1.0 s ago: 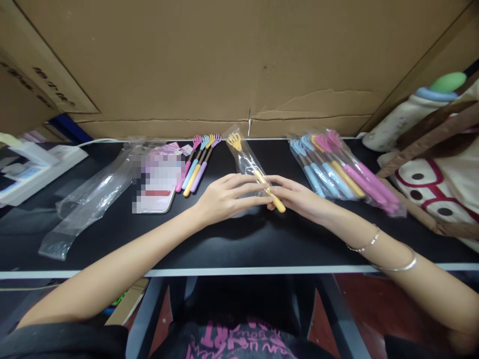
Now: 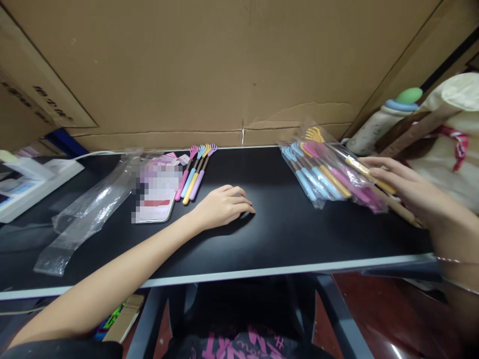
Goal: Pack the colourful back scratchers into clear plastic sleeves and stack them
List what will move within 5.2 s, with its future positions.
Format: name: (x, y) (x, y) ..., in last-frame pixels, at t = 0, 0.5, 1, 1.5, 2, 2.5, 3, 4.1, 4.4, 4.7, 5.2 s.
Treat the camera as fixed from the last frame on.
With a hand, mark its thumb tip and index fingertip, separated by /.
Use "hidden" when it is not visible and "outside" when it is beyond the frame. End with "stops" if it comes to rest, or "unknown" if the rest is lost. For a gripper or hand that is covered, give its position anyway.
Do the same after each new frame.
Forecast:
clear plastic sleeve: (87, 217) (87, 217) (87, 217) (87, 217) (87, 217) (98, 206) hidden (249, 190) stops
left hand: (244, 208)/(253, 211) (244, 208)/(252, 211) (245, 208)/(253, 210) (244, 211)/(253, 211) (138, 202)/(142, 188) (66, 243)/(61, 238) unknown
right hand: (367, 170)/(356, 162) (359, 179)/(352, 174) (294, 188)/(284, 187) (255, 199)/(253, 204) (256, 200)/(251, 203) (256, 200)/(250, 202) (256, 201)/(250, 201) (263, 192)/(257, 190) (259, 195)/(262, 197) (258, 199)/(256, 191) (259, 200)/(251, 192)

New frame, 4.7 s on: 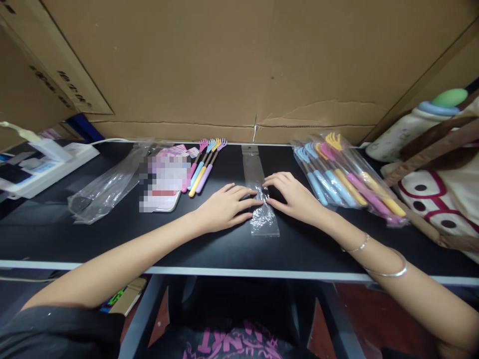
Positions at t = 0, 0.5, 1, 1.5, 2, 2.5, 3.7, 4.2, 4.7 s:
purple back scratcher: (211, 165) (211, 165) (211, 165) (211, 165) (225, 170) (260, 179) (284, 181) (287, 180) (291, 174)
left hand: (253, 214)/(262, 203) (249, 211)/(257, 200) (212, 173)/(202, 172) (212, 174)/(201, 173) (219, 178)/(211, 181) (249, 194)/(240, 197) (255, 212)/(265, 207) (243, 196)/(268, 198) (270, 193)/(273, 197)
right hand: (266, 198)/(264, 191) (266, 200)/(259, 190) (267, 200)/(260, 190) (266, 200)/(260, 189) (267, 200)/(259, 189) (265, 193)/(256, 186) (275, 180)/(272, 178) (276, 175)/(274, 176) (281, 172)/(279, 171)

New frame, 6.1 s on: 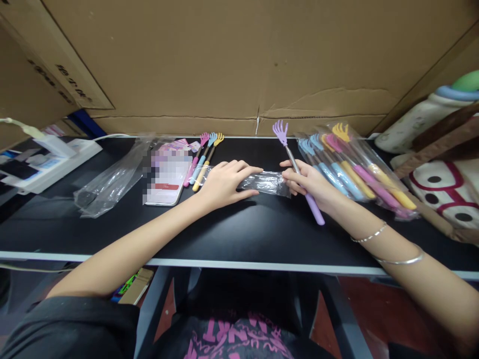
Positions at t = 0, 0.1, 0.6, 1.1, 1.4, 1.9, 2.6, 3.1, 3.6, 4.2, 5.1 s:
clear plastic sleeve: (243, 179) (243, 178) (240, 178) (218, 162) (211, 156) (210, 155) (217, 168) (218, 172) (209, 159) (224, 178) (233, 177)
purple back scratcher: (297, 172) (297, 172) (295, 174) (304, 164) (308, 169) (302, 177) (290, 186) (281, 190) (278, 176) (253, 183) (255, 180)
left hand: (259, 191)/(259, 171) (257, 190)/(258, 170) (255, 188)/(256, 170) (244, 169)/(244, 156) (237, 161)/(236, 146) (235, 162)/(235, 146) (244, 182)/(248, 165) (248, 187)/(253, 172) (239, 172)/(244, 159) (252, 187)/(262, 174) (228, 174)/(243, 169)
right hand: (279, 174)/(280, 165) (279, 172)/(279, 165) (277, 175)/(274, 167) (292, 159)/(285, 161) (297, 168)/(292, 174) (294, 177)/(289, 185) (284, 189)/(282, 196) (276, 191)/(273, 194) (288, 187)/(292, 187) (276, 194)/(275, 188) (279, 191)/(284, 180)

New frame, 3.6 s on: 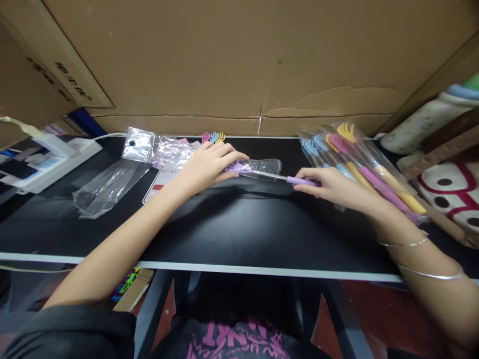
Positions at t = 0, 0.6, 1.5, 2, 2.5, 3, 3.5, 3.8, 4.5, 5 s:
clear plastic sleeve: (210, 160) (225, 179) (234, 178) (236, 172) (238, 176) (245, 181) (253, 189) (253, 183) (258, 180) (258, 181)
purple back scratcher: (281, 177) (255, 185) (257, 181) (251, 175) (247, 180) (247, 181) (257, 190) (256, 184) stops
left hand: (240, 173)/(245, 160) (254, 189)/(264, 175) (229, 175)/(244, 170) (227, 174)/(239, 164) (243, 183)/(248, 172) (256, 184)/(256, 176) (256, 183)/(257, 184) (256, 192)/(259, 187) (248, 194)/(262, 193) (253, 202)/(261, 205)
right hand: (291, 189)/(295, 189) (278, 196)/(278, 190) (282, 193)/(287, 182) (291, 178)/(286, 170) (286, 183)/(277, 178) (281, 188)/(277, 183) (268, 211)/(265, 213) (270, 205)/(264, 207) (271, 203)/(262, 202) (275, 206)/(267, 209)

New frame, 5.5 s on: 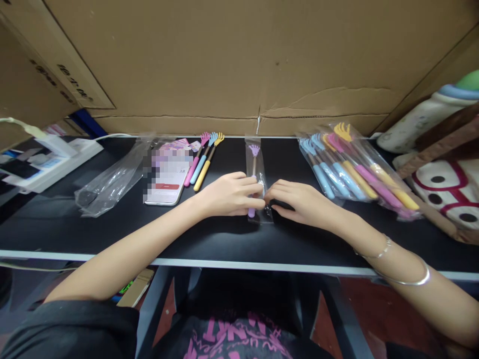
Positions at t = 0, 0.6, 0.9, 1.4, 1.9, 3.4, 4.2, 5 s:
clear plastic sleeve: (256, 178) (252, 177) (254, 174) (255, 173) (256, 172) stops
left hand: (258, 206)/(257, 204) (262, 200)/(254, 194) (262, 201)/(254, 194) (261, 205)/(256, 199) (257, 195)/(257, 196) (250, 195)/(261, 192) (247, 198)/(255, 197) (252, 192)/(256, 192)
right hand: (274, 204)/(266, 205) (264, 216)/(262, 205) (269, 200)/(270, 204) (270, 197)/(272, 198) (266, 192)/(274, 197) (269, 198)/(262, 195) (277, 212)/(258, 197) (270, 209)/(257, 199)

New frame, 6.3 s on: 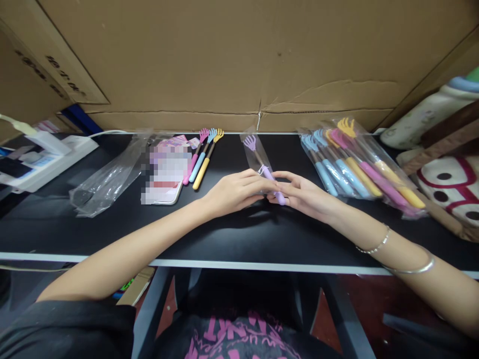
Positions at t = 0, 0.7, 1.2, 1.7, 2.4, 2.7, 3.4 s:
purple back scratcher: (264, 170) (266, 172) (264, 175) (264, 176) (264, 176) (264, 178) (265, 180)
left hand: (265, 196)/(277, 190) (263, 190)/(268, 183) (263, 190)/(265, 188) (264, 194)/(267, 192) (263, 196)/(262, 197) stops
right hand: (274, 186)/(271, 175) (272, 189)/(266, 175) (271, 192)/(266, 176) (270, 190)/(266, 177) (270, 191)/(270, 179) (268, 196)/(268, 191) (271, 200)/(269, 196)

